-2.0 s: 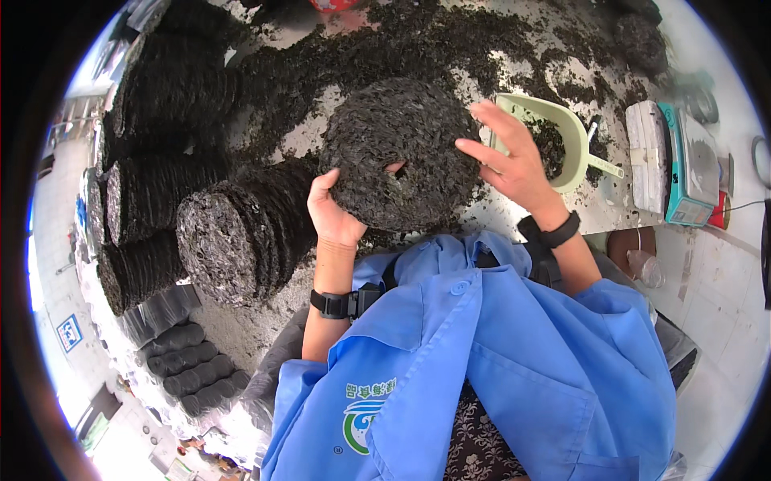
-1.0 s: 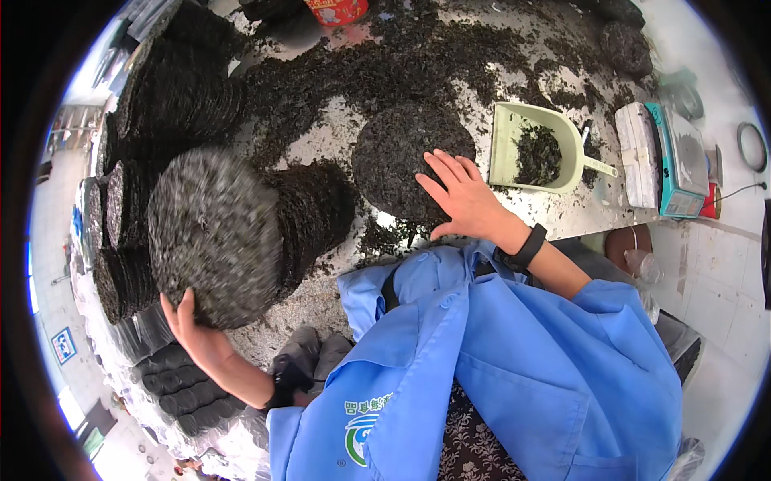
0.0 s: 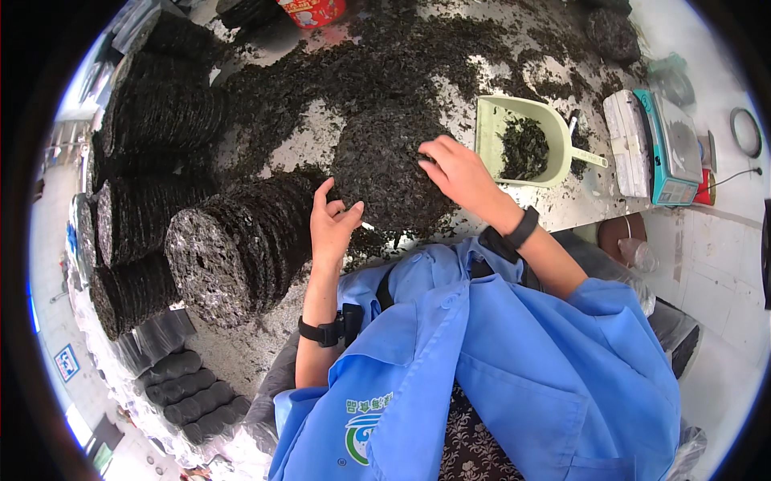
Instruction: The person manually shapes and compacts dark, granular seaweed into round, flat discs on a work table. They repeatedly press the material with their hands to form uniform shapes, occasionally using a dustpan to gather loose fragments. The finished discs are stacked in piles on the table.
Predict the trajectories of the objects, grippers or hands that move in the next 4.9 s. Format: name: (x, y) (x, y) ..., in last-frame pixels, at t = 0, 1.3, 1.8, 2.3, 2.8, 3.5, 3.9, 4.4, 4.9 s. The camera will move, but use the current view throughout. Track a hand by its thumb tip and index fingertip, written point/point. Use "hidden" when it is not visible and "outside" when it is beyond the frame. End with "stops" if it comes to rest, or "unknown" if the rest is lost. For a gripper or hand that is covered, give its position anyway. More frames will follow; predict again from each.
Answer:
round dark seaweed disc: (392, 166) (402, 164) (398, 134) (336, 146) (209, 266) (205, 271) (205, 271) hidden hidden
round dark seaweed disc: hidden hidden hidden hidden (398, 157) (427, 106) (334, 159) (220, 245) (220, 245)
round dark seaweed disc: hidden hidden hidden hidden hidden (403, 172) (403, 172) (403, 172) (459, 73)
left hand: (361, 204)/(333, 181) (351, 198)/(333, 176) (295, 176)/(327, 172) (301, 203)/(265, 191) (190, 298)/(167, 288) (250, 257)/(215, 239) (298, 212)/(271, 196) (178, 323)/(158, 321) (224, 264)/(200, 251)
right hand: (424, 168)/(427, 154) (510, 129)/(510, 113) (451, 108)/(456, 102) (440, 121)/(430, 121) (430, 217)/(419, 177) (489, 119)/(486, 113) (439, 144)/(427, 134) (426, 220)/(421, 183) (491, 122)/(486, 112)

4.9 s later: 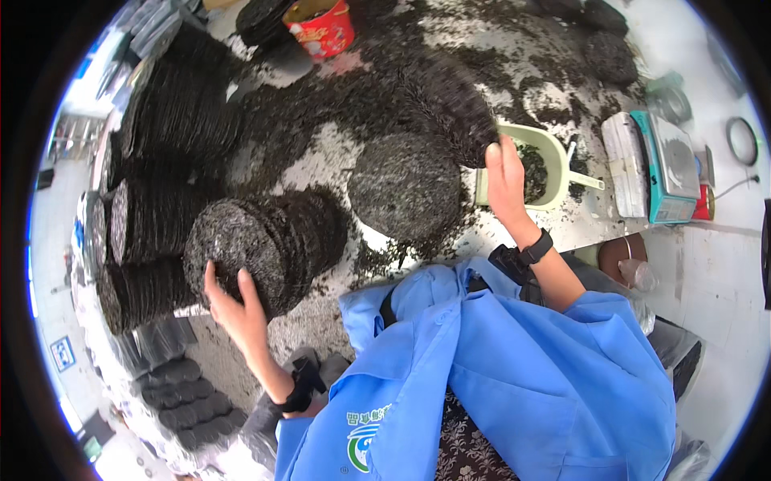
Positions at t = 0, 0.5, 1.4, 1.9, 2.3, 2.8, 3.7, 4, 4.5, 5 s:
round dark seaweed disc: (448, 107) (296, 193) (236, 263) (237, 260) (237, 260) (237, 260) hidden hidden hidden hidden
round dark seaweed disc: (404, 185) (404, 185) (404, 185) (402, 186) (434, 114) (329, 169) (236, 256) stops
round dark seaweed disc: hidden hidden hidden hidden (401, 189) (401, 189) (401, 189) (401, 189) (402, 188) (461, 117)
left hand: (236, 277)/(214, 263) (204, 302)/(207, 272) (218, 297)/(209, 287) (220, 296)/(211, 285) (221, 295)/(209, 294) (210, 300)/(223, 277) (204, 289)/(206, 282) stops
right hand: (484, 149)/(480, 139) (380, 175)/(378, 174) (404, 247)/(406, 208) (372, 222)/(381, 201) (491, 121)/(495, 113) (413, 146)/(405, 141) (440, 238)/(425, 195) (424, 242)/(421, 206) (420, 230)/(421, 205) (499, 156)/(491, 150)

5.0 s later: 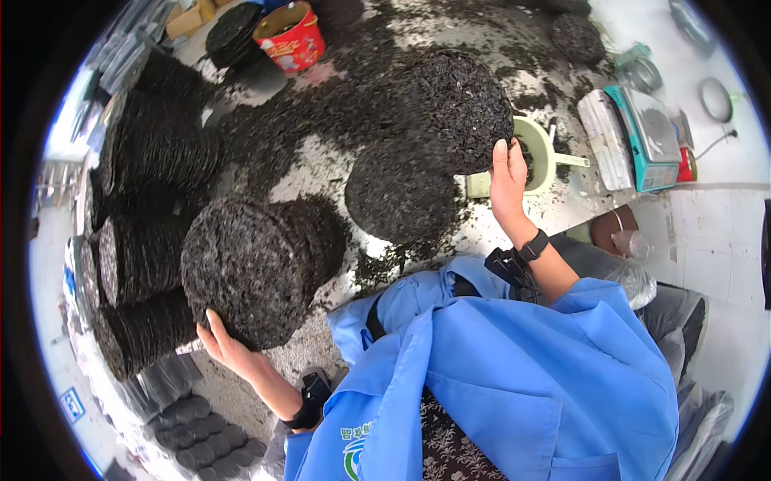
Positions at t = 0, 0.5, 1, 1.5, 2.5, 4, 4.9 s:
round dark seaweed disc: (451, 112) (344, 177) (253, 269) (254, 269) hidden hidden hidden
round dark seaweed disc: (400, 192) (400, 192) (400, 192) (412, 148) (247, 271) hidden hidden
tall stack of seaweed discs: (273, 262) (273, 262) (273, 262) (273, 262) (270, 266) (274, 276) (279, 283)
left hand: (207, 314)/(202, 307) (207, 308)/(214, 284) (214, 306)/(201, 293) (215, 306)/(201, 294) (199, 329)/(181, 316) (195, 339)/(208, 324) (203, 331)/(214, 320)
right hand: (494, 145)/(485, 140) (429, 153)/(408, 157) (419, 248)/(399, 204) (459, 180)/(432, 174) (249, 215)/(250, 186) (307, 170)/(310, 183) (289, 199)/(301, 206)

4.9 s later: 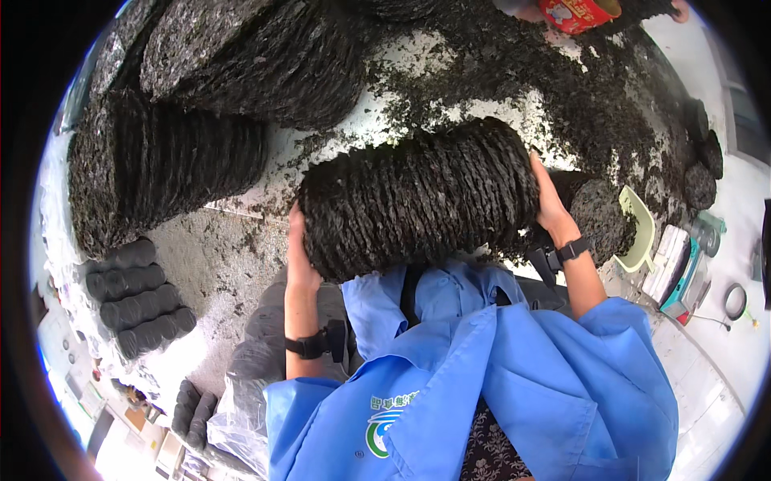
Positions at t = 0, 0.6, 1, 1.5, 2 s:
round dark seaweed disc: hidden hidden hidden (306, 139) (409, 6)
tall stack of seaweed discs: (417, 198) (413, 198) (414, 196) (417, 161) (416, 39)
left hand: (289, 210)/(298, 194) (265, 233)/(283, 210) (333, 235)/(317, 218) (425, 305)/(350, 152) (480, 119)/(515, 22)
right hand: (539, 153)/(514, 153) (556, 166)/(531, 160) (499, 194)/(516, 160) (542, 172)/(517, 162) (461, 126)/(454, 126)

